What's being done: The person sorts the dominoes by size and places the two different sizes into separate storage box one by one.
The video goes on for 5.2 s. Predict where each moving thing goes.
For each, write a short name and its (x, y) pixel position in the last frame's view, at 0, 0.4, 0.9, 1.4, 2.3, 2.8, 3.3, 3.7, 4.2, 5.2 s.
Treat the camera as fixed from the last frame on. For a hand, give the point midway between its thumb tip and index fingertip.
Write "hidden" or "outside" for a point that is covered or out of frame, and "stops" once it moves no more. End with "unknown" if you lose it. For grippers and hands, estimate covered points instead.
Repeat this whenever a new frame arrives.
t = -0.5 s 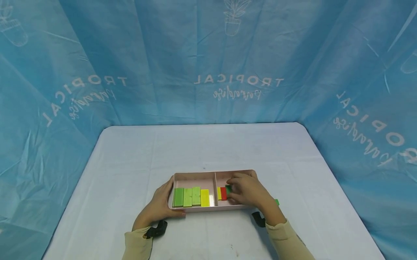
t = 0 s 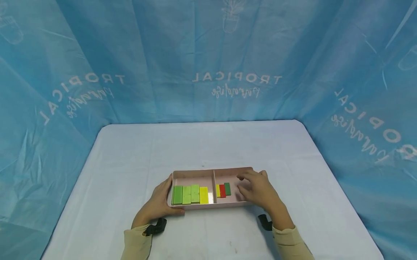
small green domino: hidden hidden hidden (273, 198) (271, 199) (270, 194) (264, 177) (256, 176) (242, 182) (234, 187)
right hand: (239, 183) (253, 179) (265, 184) (273, 195) (272, 199) (271, 193) (265, 179) (256, 177) (242, 183) (234, 188)

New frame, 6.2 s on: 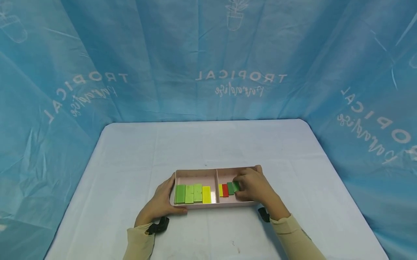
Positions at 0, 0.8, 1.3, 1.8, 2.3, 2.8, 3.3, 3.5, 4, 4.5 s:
right hand: (236, 188) (235, 189) (234, 186) (240, 177) (248, 176) (256, 177) (265, 181) (267, 183) (272, 188) (272, 196)

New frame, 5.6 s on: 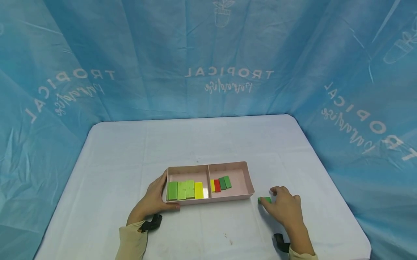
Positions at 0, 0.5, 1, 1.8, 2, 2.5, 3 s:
small green domino: (265, 200) (264, 200) (265, 200) (253, 173) (245, 171) (236, 177) (233, 179)
right hand: (268, 196) (266, 199) (266, 199) (252, 173) (244, 172) (233, 179) (232, 182)

